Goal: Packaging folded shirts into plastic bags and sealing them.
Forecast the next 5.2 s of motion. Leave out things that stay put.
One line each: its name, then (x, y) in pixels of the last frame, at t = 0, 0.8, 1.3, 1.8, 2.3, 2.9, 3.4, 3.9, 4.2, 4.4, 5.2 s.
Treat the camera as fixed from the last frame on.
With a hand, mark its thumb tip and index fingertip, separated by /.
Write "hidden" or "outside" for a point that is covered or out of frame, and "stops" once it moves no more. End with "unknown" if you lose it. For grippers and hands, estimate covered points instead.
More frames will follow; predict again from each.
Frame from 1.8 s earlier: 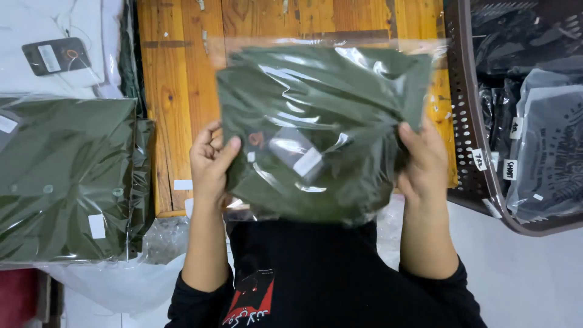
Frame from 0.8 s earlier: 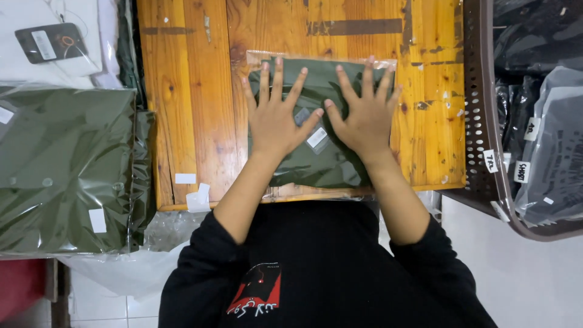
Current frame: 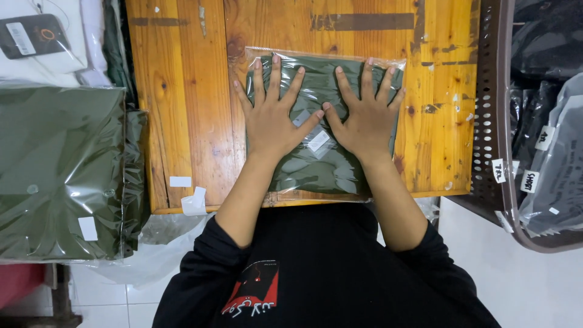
olive green shirt in clear plastic bag: (322, 125) (322, 125) (327, 124) (329, 122) (326, 121) (330, 121) (315, 138) (365, 117) (370, 130) (380, 149) (315, 150)
left hand: (323, 111)/(303, 66) (317, 105)/(302, 69) (298, 87)/(282, 53) (288, 117)/(279, 81) (309, 153)/(260, 117) (270, 130)/(235, 108) (252, 140)/(240, 119) (326, 236)/(330, 225) (312, 156)/(313, 135) (323, 118)/(325, 91) (253, 196)/(239, 186)
right hand: (325, 104)/(338, 68) (325, 103)/(338, 68) (375, 91)/(388, 63) (382, 131)/(396, 94) (348, 156)/(368, 123) (392, 135)/(414, 115) (378, 144)/(387, 129) (325, 168)/(333, 133) (325, 203)/(325, 174) (363, 223)/(361, 200) (372, 154)/(388, 132)

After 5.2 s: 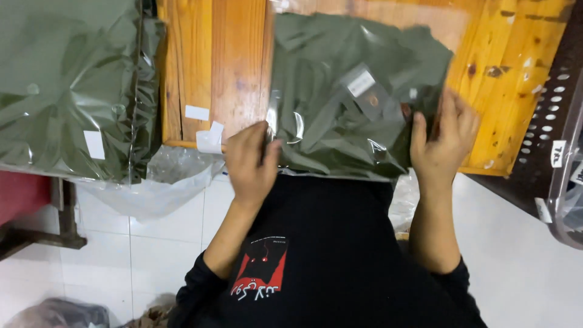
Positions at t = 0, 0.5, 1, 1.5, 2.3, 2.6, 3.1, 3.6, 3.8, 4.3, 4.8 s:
olive green shirt in clear plastic bag: (357, 96) (340, 92) stops
small white sticker label: hidden hidden (222, 181) (216, 173) (283, 181) (285, 186) (284, 163) (277, 148) (278, 155) (272, 161) (273, 152)
left hand: (277, 140)/(263, 126) (217, 159)/(204, 151) (218, 173)/(210, 169) (216, 168)/(213, 167) (228, 173)/(227, 162) (281, 184)/(285, 178) (273, 165)/(273, 159) (248, 168)/(236, 147) (270, 171)/(243, 154) (272, 166)/(249, 161) (273, 163)/(251, 159)
right hand: (420, 111)/(446, 88) (312, 320)/(323, 323) (210, 174)/(205, 164) (203, 172)/(201, 164) (284, 173)/(285, 168) (280, 181)/(286, 171) (306, 156)/(293, 148) (281, 142)/(276, 142) (270, 148)/(274, 148) (263, 157)/(268, 149) (264, 151)/(253, 121)

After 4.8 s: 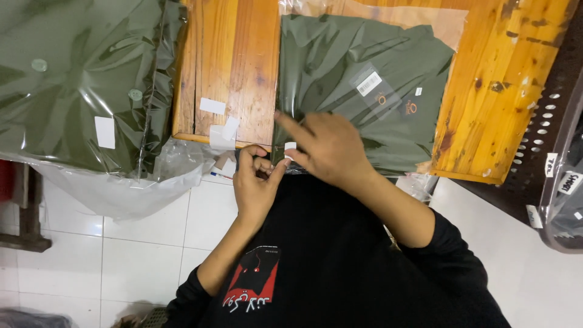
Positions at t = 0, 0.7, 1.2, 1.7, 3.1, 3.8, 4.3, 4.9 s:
olive green shirt in clear plastic bag: (363, 93) (363, 93) (363, 93) (363, 93) (363, 93) (363, 93) (362, 94) (365, 113)
left hand: (287, 162)/(264, 157) (231, 140)/(222, 139) (220, 140)/(215, 136) (234, 123)/(237, 122) (211, 125)/(212, 117) (211, 153)/(208, 152) (294, 151)/(296, 138) (310, 152)/(308, 137)
right hand: (285, 148)/(277, 117) (314, 170)/(310, 167) (360, 155)/(359, 153) (510, 208)/(506, 219) (498, 189)/(475, 184) (486, 178)/(462, 176) (427, 130)/(446, 118) (431, 118)/(431, 118)

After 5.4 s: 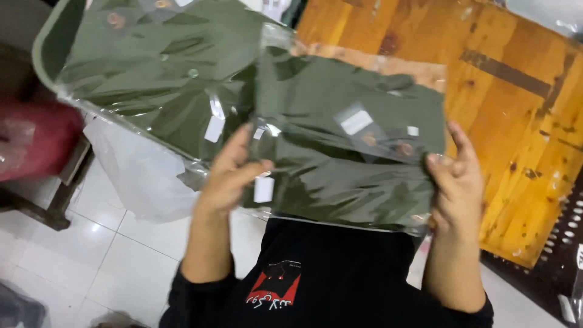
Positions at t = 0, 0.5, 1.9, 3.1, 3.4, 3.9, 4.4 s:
olive green shirt in clear plastic bag: (351, 137) (184, 68) (216, 67) stops
left hand: (267, 167)/(252, 126) (73, 49)/(27, 20) (280, 180)/(280, 176) (390, 139)/(396, 104) (391, 139)/(394, 105) stops
right hand: (429, 157)/(453, 125) (250, 117)/(243, 82) (358, 203)/(361, 166) (524, 205)/(542, 194) (527, 209)/(545, 195) (527, 216)/(544, 205) outside

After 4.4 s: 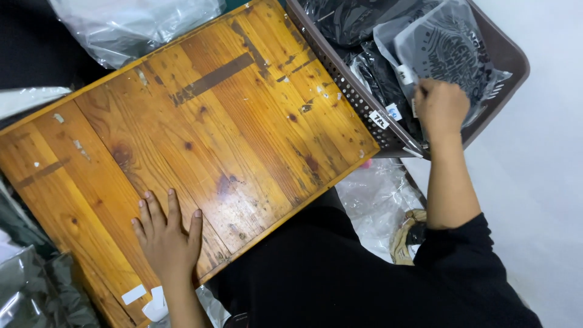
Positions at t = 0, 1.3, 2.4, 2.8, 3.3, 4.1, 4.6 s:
frosted zip bag with black print: (442, 56) (208, 178) (188, 188) (185, 185) (188, 188) (178, 191) (167, 194)
folded black shirt with tag: (444, 59) (211, 178) (190, 190) (188, 186) (189, 190) (177, 191) (168, 197)
left hand: (198, 213)/(170, 190) (174, 235)/(151, 233) (265, 246)/(266, 248) (258, 246)/(256, 244) (253, 276)/(242, 278) (244, 230)/(243, 229) (216, 224)/(223, 225)
right hand: (419, 90)/(419, 96) (279, 151)/(288, 132) (264, 243)/(264, 218) (262, 233)/(283, 173) (285, 155)/(296, 126) (269, 201)/(270, 197) (243, 234)/(224, 216)

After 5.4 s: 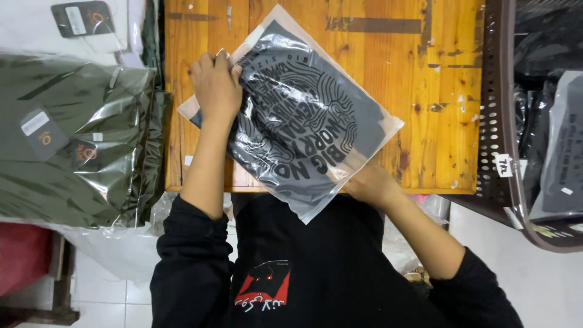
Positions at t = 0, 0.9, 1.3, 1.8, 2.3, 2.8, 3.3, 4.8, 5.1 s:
frosted zip bag with black print: (291, 114) (275, 101) (250, 84) (234, 84) (163, 101) (214, 145) (299, 117) (343, 119) (364, 140)
folded black shirt with tag: (296, 117) (367, 148) (379, 137) (374, 135) (379, 69) (381, 64) stops
left hand: (236, 67)/(224, 53) (205, 55)/(207, 55) (161, 36)/(163, 34) (133, 42)/(130, 41) (54, 152)/(42, 140) (170, 200)/(175, 167) (233, 189)/(233, 187) (286, 88)/(283, 87) (334, 143)/(333, 146)
right hand: (335, 175)/(323, 166) (410, 191)/(409, 193) (458, 191)/(439, 161) (376, 188)/(352, 175) (402, 86)/(392, 82) (331, 175)/(323, 161) (345, 117)/(342, 103) (408, 110)/(471, 88) (408, 48)/(399, 9)

